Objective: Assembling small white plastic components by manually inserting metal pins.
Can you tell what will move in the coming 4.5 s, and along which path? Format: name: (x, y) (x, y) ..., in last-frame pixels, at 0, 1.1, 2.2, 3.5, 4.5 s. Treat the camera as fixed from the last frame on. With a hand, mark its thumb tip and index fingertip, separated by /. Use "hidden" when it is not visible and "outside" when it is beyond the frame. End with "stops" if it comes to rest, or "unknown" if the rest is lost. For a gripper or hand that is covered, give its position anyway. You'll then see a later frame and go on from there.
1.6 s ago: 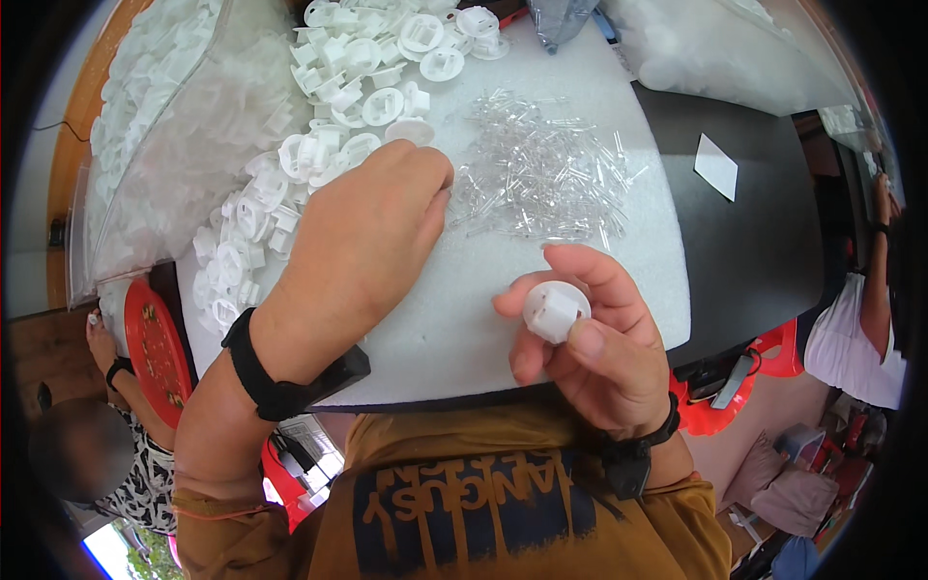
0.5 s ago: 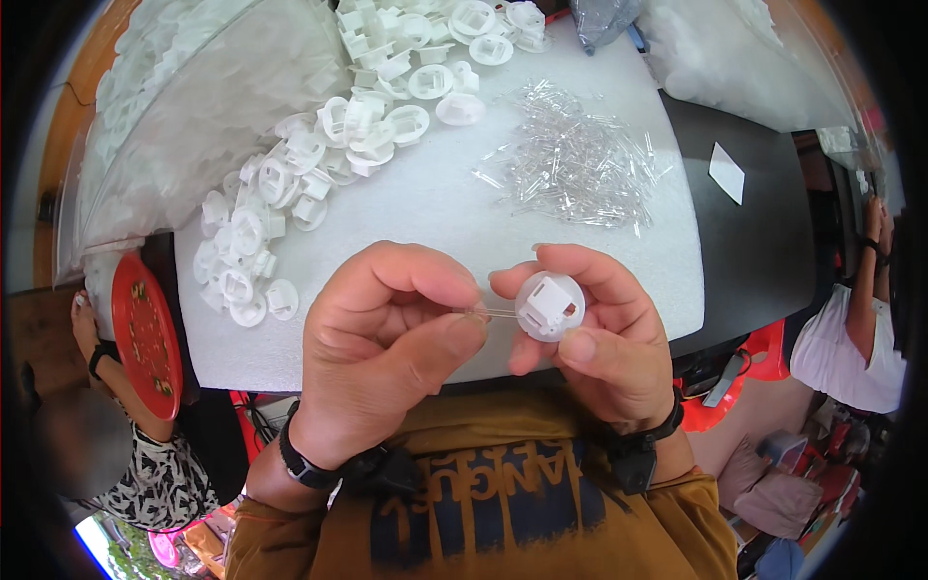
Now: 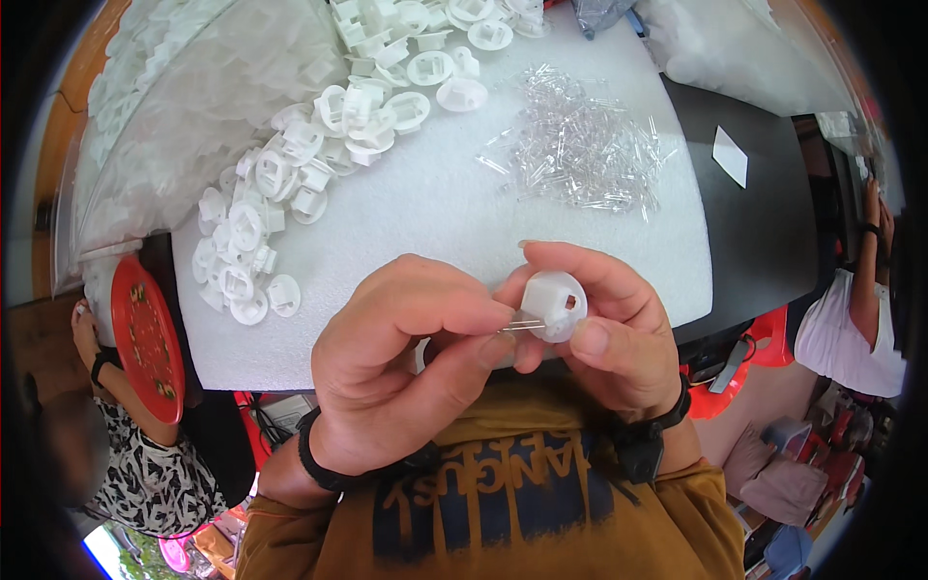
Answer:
white plastic housing: (554, 306) (544, 314) (549, 312) (540, 311) (532, 314)
left hand: (483, 342)/(490, 321) (490, 351)/(507, 330) (487, 347)/(497, 323) (470, 346)/(478, 316) (488, 335)/(495, 325)
right hand: (579, 332)/(530, 242) (542, 358)/(524, 256) (576, 335)/(525, 258) (536, 360)/(523, 255) (528, 359)/(517, 260)

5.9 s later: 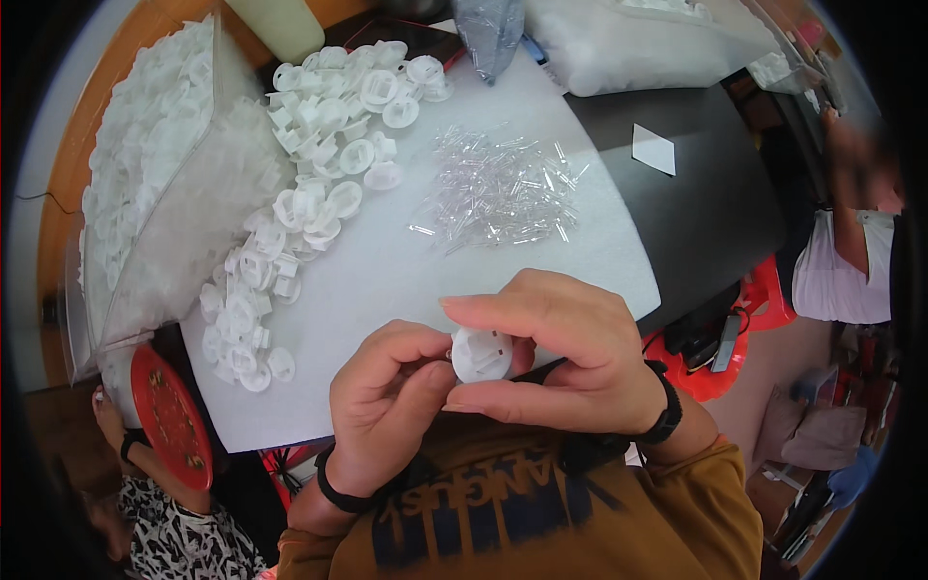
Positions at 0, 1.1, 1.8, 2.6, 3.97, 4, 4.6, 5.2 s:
white plastic housing: (480, 354) outside hidden hidden hidden hidden hidden hidden
white plastic housing: (281, 364) (281, 364) (286, 367) (607, 280) (532, 323) (528, 321) (651, 183) (481, 101)
clear LED with two metal pins: hidden hidden hidden hidden (441, 363) (449, 360) (284, 319) (364, 153)
left hand: (439, 365)/(445, 345) (411, 386)/(419, 373) (463, 458)/(486, 417) (456, 375)/(460, 350) (413, 374)/(397, 346) (418, 379)/(406, 350) (213, 334)/(192, 279) (326, 202)/(335, 139)
right hand: (466, 399)/(453, 313) (584, 35)/outside (296, 375)/(284, 347) (614, 302)/(610, 239) (554, 350)/(520, 269) (556, 350)/(520, 272) (696, 275)/(606, 83) (531, 131)/(467, 54)

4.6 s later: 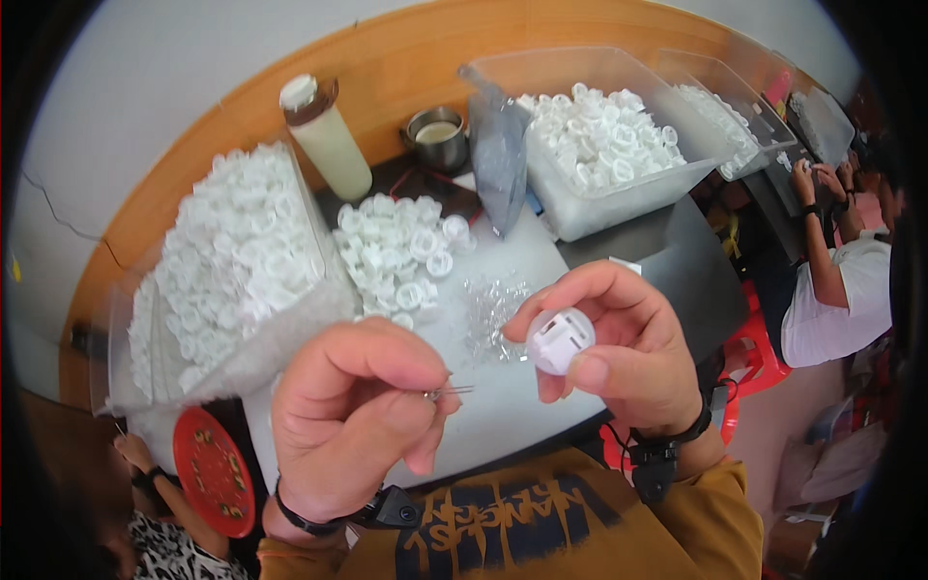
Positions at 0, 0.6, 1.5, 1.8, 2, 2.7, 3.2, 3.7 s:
white plastic housing: (560, 341) (488, 284) (462, 303) (457, 301) (458, 303) (462, 318) (463, 310) (467, 307)
clear LED with two metal pins: (444, 391) (437, 317) (443, 333) (439, 334) (439, 336) (455, 337) stops
left hand: (409, 398)/(414, 380) (417, 340)/(422, 308) (431, 349)/(425, 325) (425, 350)/(419, 326) (420, 349)/(423, 332) (436, 353)/(439, 330) (447, 352)/(450, 326) (447, 346)/(444, 328)
right hand: (573, 374)/(544, 303) (518, 311)/(487, 256) (486, 312)/(452, 274) (479, 312)/(447, 274) (483, 297)/(442, 283) (476, 279)/(438, 333) (475, 284)/(454, 323) (469, 294)/(461, 313)

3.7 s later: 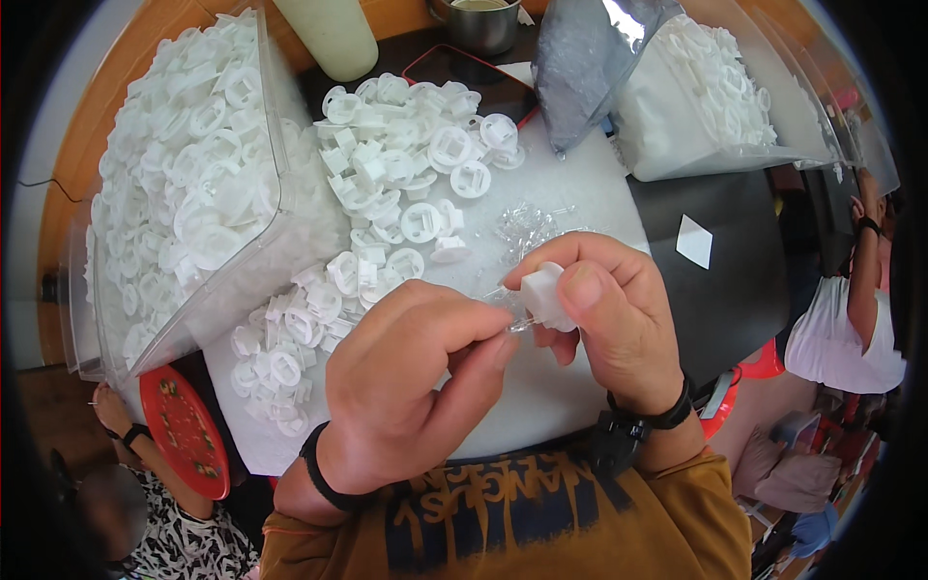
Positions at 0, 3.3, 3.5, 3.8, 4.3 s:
white plastic housing: hidden (308, 386) (310, 390) (316, 384) (366, 409)
left hand: (493, 339)/(500, 320) (306, 400)/(298, 388) (306, 403)/(300, 394) (303, 399)/(297, 394) (335, 409)/(336, 398)

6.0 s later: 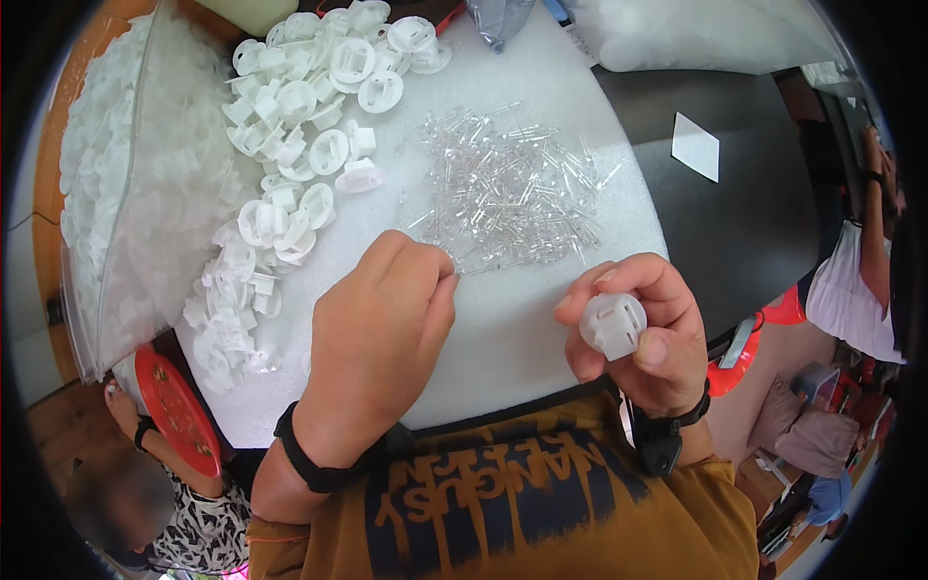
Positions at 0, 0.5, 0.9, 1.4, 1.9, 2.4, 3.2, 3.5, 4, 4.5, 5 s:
white plastic housing: (612, 325) (603, 311) (599, 308) (458, 395) (418, 388) (426, 395) (415, 413) (412, 412) (413, 400) (407, 406) (403, 415)
clear LED with two metal pins: (458, 270) (393, 323) (380, 353) (355, 413) (370, 423) (377, 434) (390, 437) (395, 433) (405, 421) (397, 420) (402, 426)
left hand: (436, 284)/(434, 279) (375, 338)/(374, 334) (390, 335)/(395, 312) (319, 411)/(316, 394) (341, 430)/(343, 406) (346, 441)/(351, 415) (375, 438)/(358, 428) (379, 436)/(361, 430) (400, 421)/(371, 420) (386, 415)/(368, 413) (394, 418)/(381, 420)
right hand: (654, 347)/(597, 277) (641, 329)/(594, 259) (631, 326)/(590, 258) (503, 418)/(426, 334) (441, 381)/(383, 330) (442, 362)/(380, 354) (416, 385)/(383, 388) (406, 384)/(392, 390) (404, 355)/(425, 408) (396, 374)/(416, 409) (394, 414)/(393, 409)

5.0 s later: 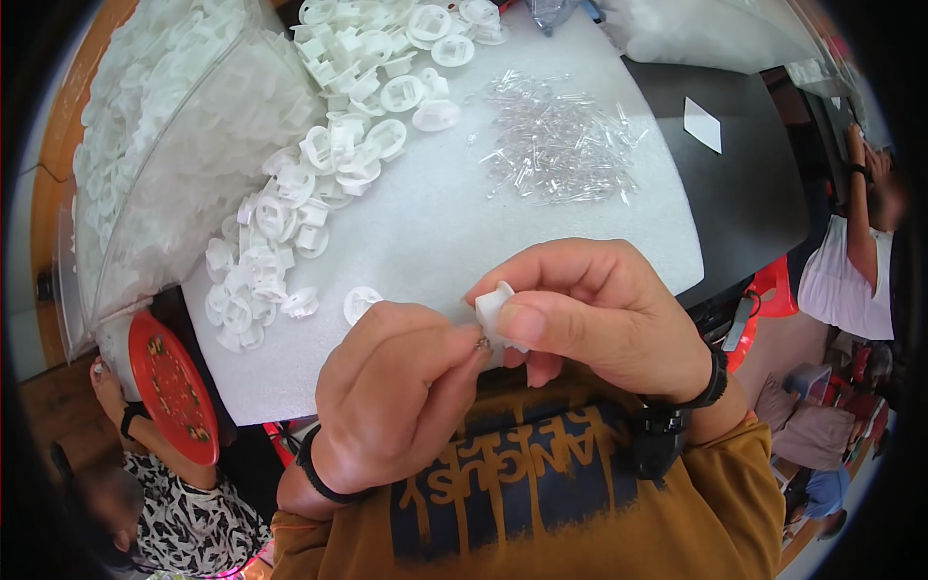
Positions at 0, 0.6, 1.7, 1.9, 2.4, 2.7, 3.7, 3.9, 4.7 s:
white plastic housing: (500, 315) (479, 313) (601, 212) hidden hidden hidden hidden hidden hidden
clear LED with two metal pins: (483, 344) (456, 326) hidden hidden hidden hidden hidden hidden hidden
white plastic housing: (364, 304) (364, 304) (364, 304) (364, 304) (364, 304) (369, 304) (607, 306) (636, 288) (664, 283)
left hand: (466, 344)/(470, 328) (447, 338)/(441, 323) (413, 334)/(420, 298) (366, 347)/(374, 326) (342, 341)/(336, 319) (366, 330)/(348, 290) (545, 293)/(576, 310) (569, 260)/(594, 289) (501, 217)/(498, 197)
right hand: (505, 298)/(477, 321) (504, 373)/(463, 261) (608, 267)/(594, 154) unknown

